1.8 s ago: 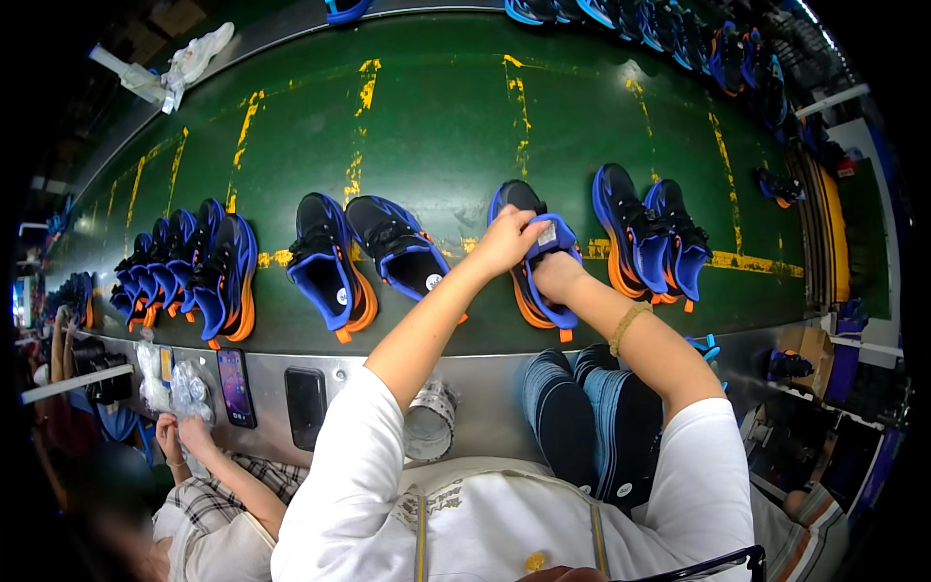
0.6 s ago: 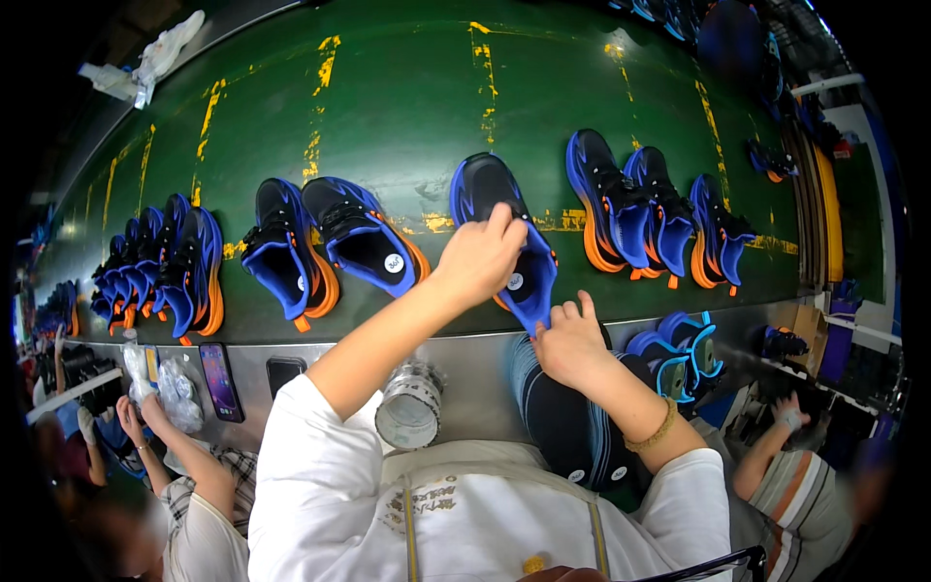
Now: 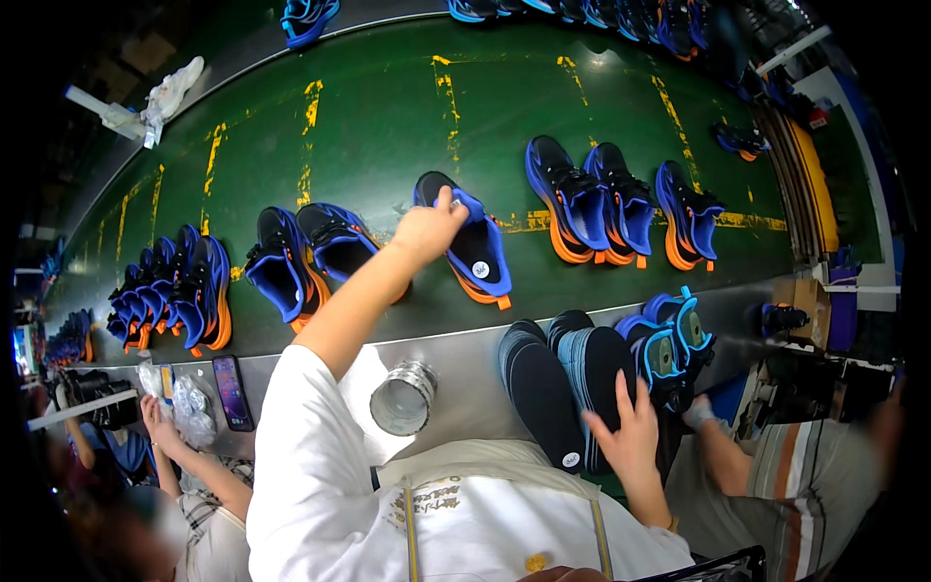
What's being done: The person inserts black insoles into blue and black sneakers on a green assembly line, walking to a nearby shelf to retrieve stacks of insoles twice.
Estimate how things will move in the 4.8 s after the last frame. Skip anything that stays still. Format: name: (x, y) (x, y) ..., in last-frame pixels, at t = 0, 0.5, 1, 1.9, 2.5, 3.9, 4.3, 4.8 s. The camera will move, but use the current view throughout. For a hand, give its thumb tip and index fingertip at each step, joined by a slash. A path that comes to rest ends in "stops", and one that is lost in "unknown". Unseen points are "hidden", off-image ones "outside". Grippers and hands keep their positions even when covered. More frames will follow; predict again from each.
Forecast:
black and blue sneaker with orange heel: (564, 201) (564, 201) (555, 222) (554, 225) (556, 228) (532, 206) stops
black insole with blue underside: (607, 386) (665, 317) (597, 259) (561, 238) (562, 238) (543, 223) stops
black insole with blue underside: (545, 403) (545, 403) (545, 403) (545, 403) (545, 403) (584, 373) (584, 375) (657, 238)
left hand: (448, 226)/(455, 213) (552, 172)/(531, 164) (569, 186)/(537, 204) (569, 196)/(549, 209) (568, 200)/(551, 205) (551, 139)/(551, 140) (627, 194)/(618, 181) (624, 165)/(605, 183)
right hand: (590, 417)/(621, 374) (674, 334)/(675, 333) (596, 251)/(595, 256) (565, 242)/(570, 242) (570, 259)/(572, 254) (601, 432)/(618, 401) (608, 435)/(626, 406) (679, 273)/(683, 251)

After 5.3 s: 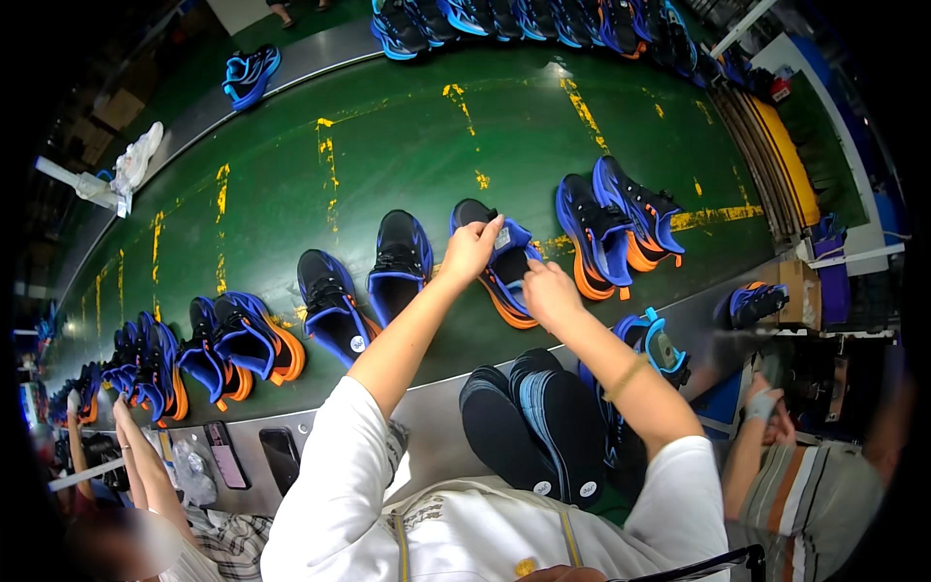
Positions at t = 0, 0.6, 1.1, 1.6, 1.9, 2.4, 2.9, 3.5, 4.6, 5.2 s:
black and blue sneaker with orange heel: (498, 263) (499, 264) (500, 264) (494, 265) (494, 262) (486, 259) (476, 251) stops
black and blue sneaker with orange heel: (592, 236) (592, 236) (592, 236) (592, 236) (592, 236) (592, 236) (599, 242) (559, 265) (546, 260) (545, 261)
black insole with blue underside: (511, 271) (512, 273) (508, 271) (510, 279) (510, 285) (490, 270) (479, 266) hidden hidden hidden
black insole with blue underside: (573, 432) (573, 432) (573, 432) (573, 432) (573, 432) (573, 432) (593, 405) (674, 311) (554, 265) (552, 269)
left hand: (501, 219)/(492, 239) (503, 227)/(490, 236) (498, 227)/(494, 239) (501, 232)/(492, 218) (504, 258)/(499, 239) (468, 217)/(462, 214) (594, 219)/(578, 217) (570, 218)/(553, 210) (558, 229)/(537, 238) (553, 232)/(533, 240)
right hand: (529, 287)/(531, 284) (524, 294)/(525, 290) (512, 287)/(515, 287) (523, 311)/(529, 303) (532, 323)/(536, 313) (544, 325)/(538, 303) (590, 468)/(615, 430) (682, 346)/(680, 336) (562, 281)/(563, 281) (561, 291)/(566, 288)

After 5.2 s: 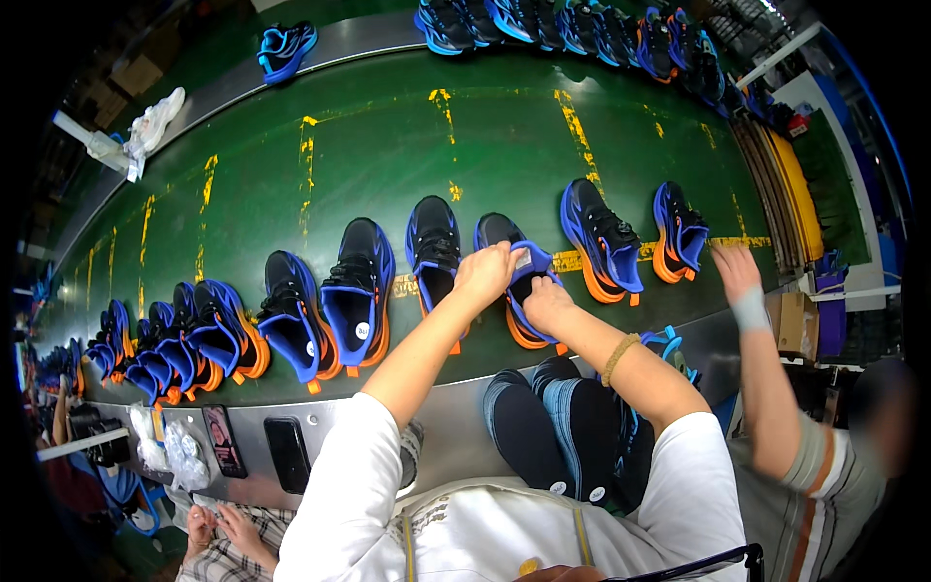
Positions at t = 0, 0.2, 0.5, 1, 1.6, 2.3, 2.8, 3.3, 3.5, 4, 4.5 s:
black insole with blue underside: (524, 288) (528, 289) hidden hidden hidden (539, 304) (517, 292) (519, 288) (524, 297) (533, 296) (533, 296)
black insole with blue underside: (527, 438) (527, 438) (527, 438) (527, 438) (527, 438) (527, 438) (527, 438) (527, 438) (527, 438) (591, 425) (582, 418)
left hand: (524, 250)/(503, 257) (529, 252)/(508, 257) (543, 259)/(525, 245) (548, 283)/(534, 255) (541, 277)/(531, 249) (523, 286)/(523, 275) (492, 261)/(492, 253) (498, 265)/(500, 256) (502, 276)/(504, 267) (479, 250)/(465, 260) (633, 257)/(615, 223)
right hand: (532, 311)/(538, 308) (538, 315)/(542, 310) (519, 302)/(510, 283) (514, 296)/(507, 276) (510, 287)/(503, 272) (566, 358)/(562, 342) (554, 341)/(548, 319) (512, 341)/(516, 299) (539, 347)/(541, 328) (585, 403)/(590, 379) (604, 464)/(623, 440)

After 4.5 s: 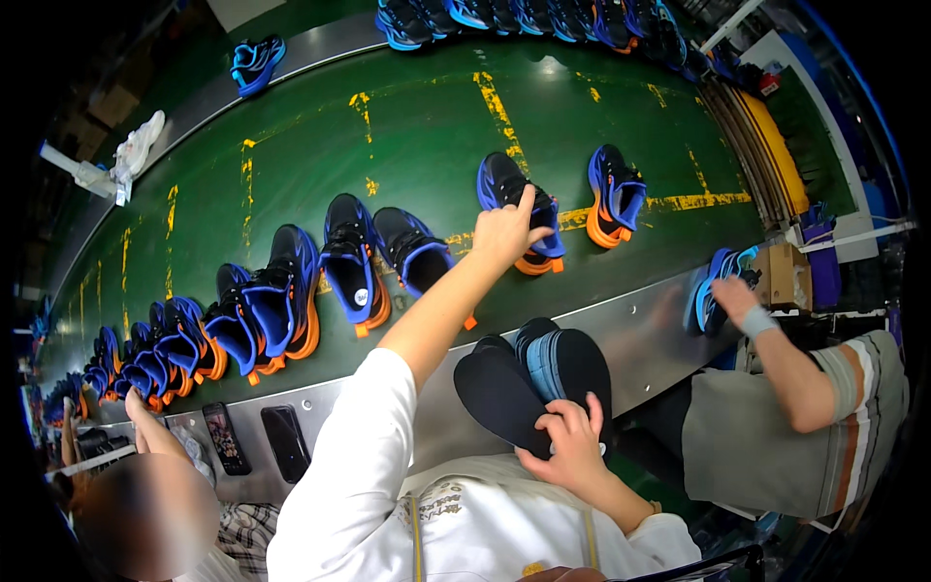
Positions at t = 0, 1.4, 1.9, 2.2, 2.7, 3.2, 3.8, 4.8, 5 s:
black and blue sneaker with orange heel: (519, 212) (514, 229) (520, 232) (519, 234) (513, 236) (513, 233) (522, 236) (473, 253) (473, 253)
black and blue sneaker with orange heel: (615, 196) (615, 196) (615, 196) (615, 196) (615, 196) (615, 196) (615, 196) (538, 217) (541, 218)
black insole with blue underside: (502, 399) (525, 231) (528, 240) (526, 243) hidden hidden (543, 250) hidden hidden
black insole with blue underside: (585, 381) (585, 381) (585, 381) (585, 381) (585, 381) (585, 381) (585, 381) (635, 369) (639, 372)
left hand: (545, 223)/(523, 190) (520, 189)/(505, 209) (525, 199)/(508, 215) (523, 200)/(507, 216) (521, 207)/(507, 206) (520, 211)/(508, 208) (540, 237)/(531, 216) (558, 212)/(536, 184) (551, 189)/(532, 191)
right hand: (527, 449)/(544, 421) (528, 240)/(528, 239) (526, 251)/(527, 248) (532, 262)/(530, 257) (506, 258)/(500, 249) (513, 253)/(514, 251) (570, 307)/(564, 299) (630, 399)/(647, 360) (649, 412)/(663, 383)

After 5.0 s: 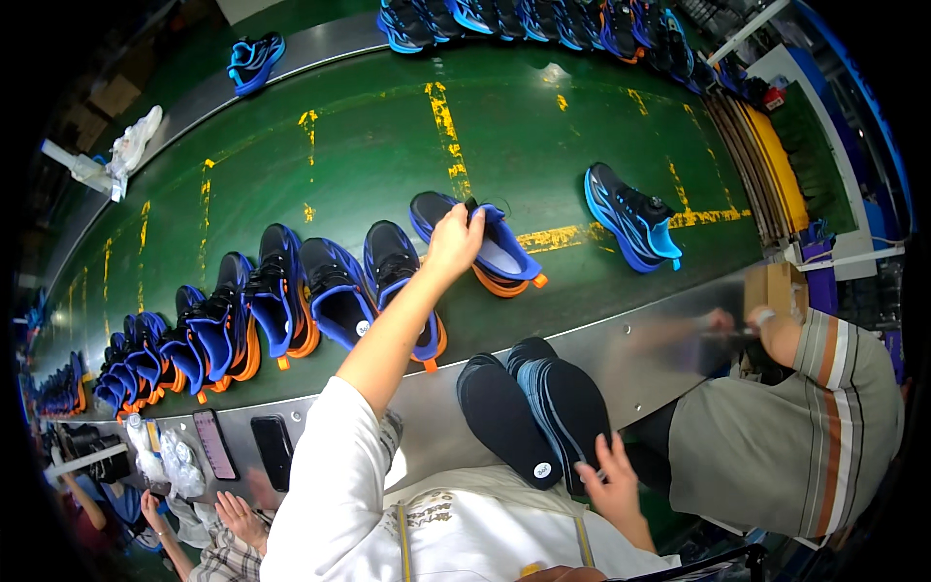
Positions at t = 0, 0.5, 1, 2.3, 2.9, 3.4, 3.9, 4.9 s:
black and blue sneaker with orange heel: (477, 244) (478, 263) (477, 264) (480, 261) (474, 261) (478, 260) stops
black sneaker with turquoise lining: (631, 217) (631, 217) (631, 217) (631, 217) (631, 217) (631, 217) (631, 217) (588, 224)
black insole with blue underside: (577, 419) (518, 301) (494, 273) hidden (489, 273) (498, 284) (492, 274) (500, 271)
left hand: (483, 214)/(466, 215) (483, 229)/(467, 246) (487, 236)/(472, 234) (488, 233)/(470, 228) (478, 230)/(462, 231) (484, 263)/(480, 251) (468, 250)/(467, 245) (449, 430)/(445, 416)
right hand: (582, 465)/(603, 435) (522, 294)/(525, 300) (510, 295)/(516, 287) (472, 277)/(467, 264) (492, 299)/(504, 290) (530, 332)/(524, 322) (590, 293)/(590, 262) (629, 250)/(631, 236)

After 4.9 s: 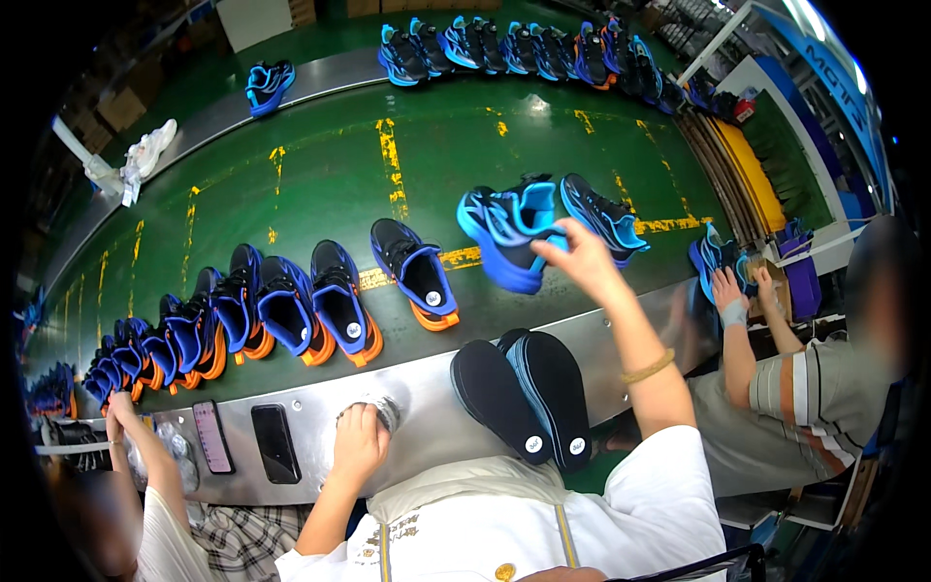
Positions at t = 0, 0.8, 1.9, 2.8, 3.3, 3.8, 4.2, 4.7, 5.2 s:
black sneaker with turquoise lining: (511, 233) (474, 258) (474, 258) hidden hidden hidden hidden hidden hidden
left hand: (379, 426)/(374, 412) (390, 417)/(388, 407) (511, 377)/(491, 374) unknown
right hand: (538, 249)/(545, 237) (601, 463)/(600, 458) (603, 383)/(582, 380) unknown

